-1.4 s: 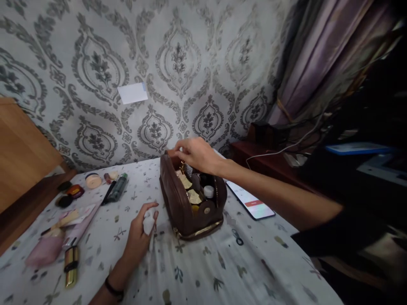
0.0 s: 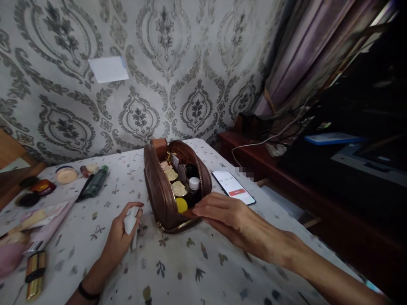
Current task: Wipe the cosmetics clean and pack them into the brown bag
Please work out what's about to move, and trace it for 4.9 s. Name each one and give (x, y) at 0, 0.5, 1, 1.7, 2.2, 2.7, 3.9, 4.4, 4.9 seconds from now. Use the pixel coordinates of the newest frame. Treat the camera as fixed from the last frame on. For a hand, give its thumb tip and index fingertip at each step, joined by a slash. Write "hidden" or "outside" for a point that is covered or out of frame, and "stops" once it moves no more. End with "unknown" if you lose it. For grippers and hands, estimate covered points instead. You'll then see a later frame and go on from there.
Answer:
white wipe: (132, 223) (132, 222) (133, 222) (140, 273) outside (77, 211) (87, 189) hidden hidden
left hand: (142, 211)/(142, 208) (142, 211)/(143, 208) (142, 212)/(144, 210) (125, 246)/(144, 202) (122, 251)/(145, 262) (88, 203)/(91, 207) (95, 196)/(88, 196) (96, 227)/(108, 217) (109, 234)/(109, 227)
right hand: (204, 217)/(189, 217) (191, 217)/(188, 195) (190, 210)/(188, 192) (126, 203)/(118, 192) (101, 202)/(105, 201) (118, 223)/(114, 225) stops

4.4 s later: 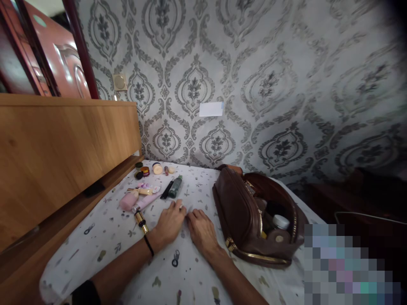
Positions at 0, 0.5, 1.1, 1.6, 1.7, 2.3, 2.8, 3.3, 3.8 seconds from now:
left hand: (178, 214)/(185, 211) (185, 225)/(184, 219) (180, 218)/(182, 221) (204, 248)/(205, 255) (204, 250)/(205, 257) (161, 207)/(159, 217) (132, 193)/(127, 196) (149, 204)/(145, 201) (172, 191)/(166, 191)
right hand: (191, 220)/(187, 220) (193, 220)/(188, 220) (191, 221)/(185, 220) (197, 213)/(192, 209) (197, 213)/(192, 210) (194, 216)/(190, 212) (194, 216)/(189, 215) stops

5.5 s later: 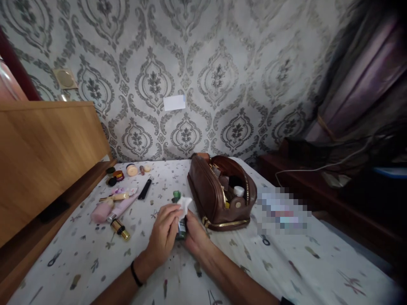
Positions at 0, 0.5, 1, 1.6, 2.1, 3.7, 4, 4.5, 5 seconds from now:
white wipe: (184, 205) (172, 205) (173, 201) (164, 218) (178, 208) (171, 221) (168, 233) (168, 220) (162, 209)
dark green bottle: (180, 217) (175, 230) (176, 223) (182, 210) (181, 227) (175, 236) (177, 234) (177, 223) (173, 219)
left hand: (177, 218)/(185, 213) (167, 207)/(167, 209) (168, 208)/(171, 201) (165, 204)/(162, 210) (179, 216)/(176, 200) (177, 214)/(180, 227) (174, 222)/(185, 236) (178, 215)/(178, 223) (168, 204)/(168, 217)
right hand: (180, 204)/(177, 210) (172, 208)/(168, 213) (177, 204)/(174, 204) (184, 197)/(180, 199) (179, 203)/(176, 205) (176, 203)/(174, 202) (179, 200)/(176, 199) (180, 199)/(180, 194) (175, 208)/(174, 199)

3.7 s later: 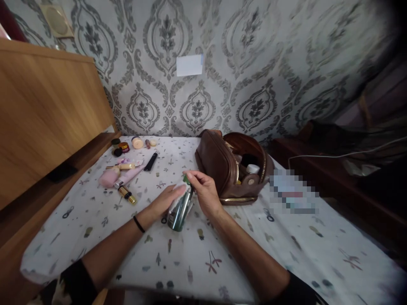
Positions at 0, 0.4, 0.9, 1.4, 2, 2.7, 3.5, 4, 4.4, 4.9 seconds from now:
white wipe: (179, 191) (177, 202) (177, 190) (170, 180) (164, 173) (173, 181) (193, 192) (182, 184) (187, 196) (183, 196)
dark green bottle: (181, 206) (183, 204) (183, 194) (179, 190) (175, 202) (179, 196) (192, 177) (185, 186) (190, 177) (190, 179)
left hand: (187, 185)/(187, 197) (184, 192)/(193, 206) (187, 186)/(186, 195) (177, 176)/(176, 188) (166, 167)/(166, 178) (177, 177)/(178, 175) (189, 193)/(194, 180) (183, 182)/(183, 171) (197, 199)/(191, 190) (194, 190)/(189, 185)
right hand: (187, 174)/(183, 174) (191, 172)/(186, 171) (191, 171)/(190, 168) (184, 180)/(182, 172) (173, 186)/(169, 181) (183, 180)/(180, 180) (192, 175)/(192, 176) (186, 179)/(187, 178) (194, 172)/(193, 172) (192, 174)/(188, 173)

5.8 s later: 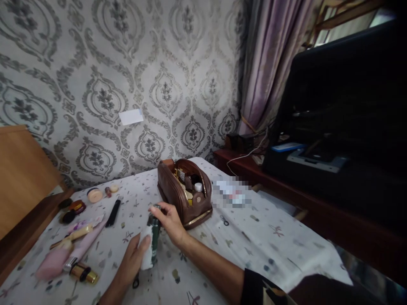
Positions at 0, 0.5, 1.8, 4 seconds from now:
white wipe: (146, 248) hidden (164, 192) (167, 192)
dark green bottle: (153, 235) (150, 248) (174, 171) (170, 172)
right hand: (150, 208)/(149, 215) (147, 213)/(147, 220) (168, 162)/(171, 163) (170, 170)/(167, 168)

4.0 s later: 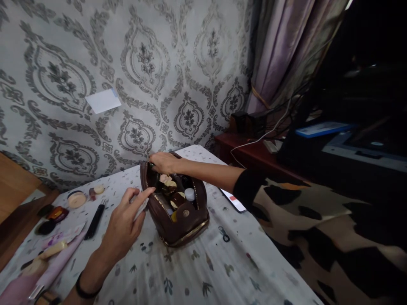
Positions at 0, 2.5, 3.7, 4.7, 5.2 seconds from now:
white wipe: (141, 208) (154, 165) (149, 193) (164, 197) (161, 195)
left hand: (140, 208)/(153, 189) (154, 170)/(158, 166) (155, 191)/(163, 182) (169, 200)/(168, 198) (167, 195)/(169, 191)
right hand: (154, 170)/(151, 166) (171, 212)/(171, 209) (175, 215)/(166, 202) (188, 210)/(188, 221) (197, 234)/(194, 241)

